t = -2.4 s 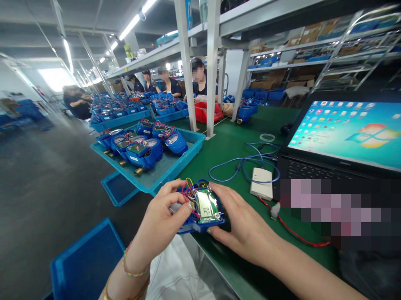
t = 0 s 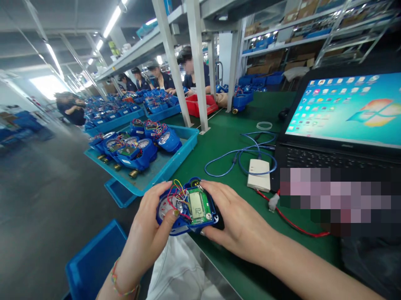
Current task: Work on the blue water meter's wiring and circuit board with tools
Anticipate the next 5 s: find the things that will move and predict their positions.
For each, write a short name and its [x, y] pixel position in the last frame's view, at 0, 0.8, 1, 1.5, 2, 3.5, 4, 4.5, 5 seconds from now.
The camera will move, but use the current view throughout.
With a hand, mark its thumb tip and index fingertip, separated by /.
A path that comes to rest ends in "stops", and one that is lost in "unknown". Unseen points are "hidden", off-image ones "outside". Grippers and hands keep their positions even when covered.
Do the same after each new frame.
blue water meter with exposed circuit board: [187, 208] [186, 216] [187, 214] [186, 213] [188, 206] [183, 220] [182, 216] [181, 215] [178, 224]
left hand: [174, 208]/[173, 186] [178, 203]/[179, 189] [179, 199]/[182, 188] [186, 217]/[187, 182] [184, 203]/[184, 178] [168, 192]/[169, 195] [167, 196]/[169, 200] [168, 190]/[171, 192] [166, 194]/[171, 199]
right hand: [208, 226]/[200, 187] [199, 202]/[197, 177] [199, 211]/[196, 178] [207, 228]/[198, 190] [245, 208]/[235, 191] [180, 189]/[179, 196] [177, 180]/[178, 186] outside [181, 193]/[178, 200]

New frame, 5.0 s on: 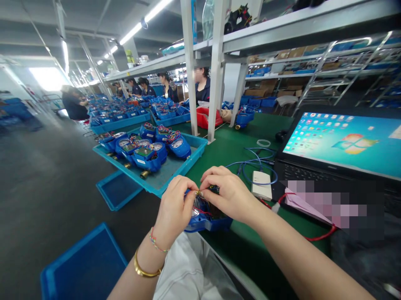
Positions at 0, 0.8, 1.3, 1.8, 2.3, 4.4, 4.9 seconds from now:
blue water meter with exposed circuit board: [204, 217] [199, 215] [202, 214] [206, 209] [209, 209] [203, 207] [203, 211]
left hand: [192, 190]/[197, 195] [191, 194]/[195, 197] [196, 195]/[197, 201] [197, 186]/[196, 197] [195, 190]/[198, 189] [198, 188]/[201, 187] [195, 193]/[203, 190]
right hand: [204, 191]/[202, 196] [202, 188]/[201, 195] [203, 194]/[203, 197] [227, 222]/[207, 179] [230, 227]/[210, 191] unknown

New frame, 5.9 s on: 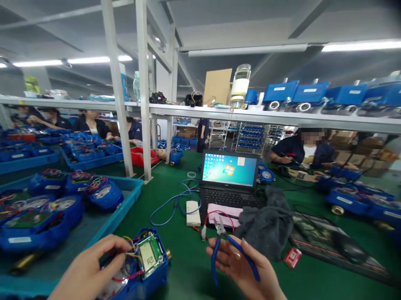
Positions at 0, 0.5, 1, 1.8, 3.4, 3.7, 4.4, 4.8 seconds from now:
blue water meter with exposed circuit board: [135, 268] [131, 284] [128, 288] [127, 291] hidden [136, 271] stops
blue-handled cutting pliers: [227, 246] [199, 273] outside outside hidden hidden hidden hidden
red cable with taped probe tip: [219, 225] [219, 225] [219, 225] [219, 225] [219, 218] [231, 223] [241, 220] [225, 229]
left hand: [125, 254]/[127, 252] [125, 259]/[129, 259] [123, 257]/[125, 260] [122, 260]/[126, 262] unknown
right hand: [242, 240]/[228, 241] [226, 255]/[210, 255] [154, 275]/outside [142, 270]/[155, 284] [200, 224]/[202, 226] [190, 251]/[186, 242] [210, 215]/[208, 218] [206, 219]/[204, 222]

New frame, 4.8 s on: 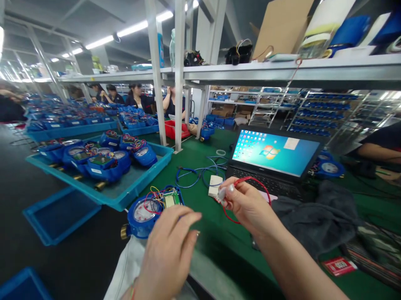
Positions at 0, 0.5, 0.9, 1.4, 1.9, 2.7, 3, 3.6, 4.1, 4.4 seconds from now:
blue water meter with exposed circuit board: [154, 211] [165, 210] [162, 216] [159, 213] stops
red cable with taped probe tip: [246, 192] [228, 195] [212, 205] [211, 211] [210, 213] [208, 215] [208, 218] [208, 224] [206, 221] [206, 220]
left hand: [192, 229]/[200, 219] [177, 230]/[163, 190] [183, 245]/[165, 200] [183, 233]/[166, 200] [183, 234]/[166, 200] [182, 232]/[166, 200] [181, 229]/[166, 199] [179, 228]/[166, 200] [181, 230]/[166, 200] [181, 231]/[166, 200]
right hand: [225, 186]/[223, 190] [199, 203]/[198, 198] [179, 218]/[176, 215] [177, 220]/[173, 220] [177, 221]/[173, 221] [175, 221]/[170, 220] stops

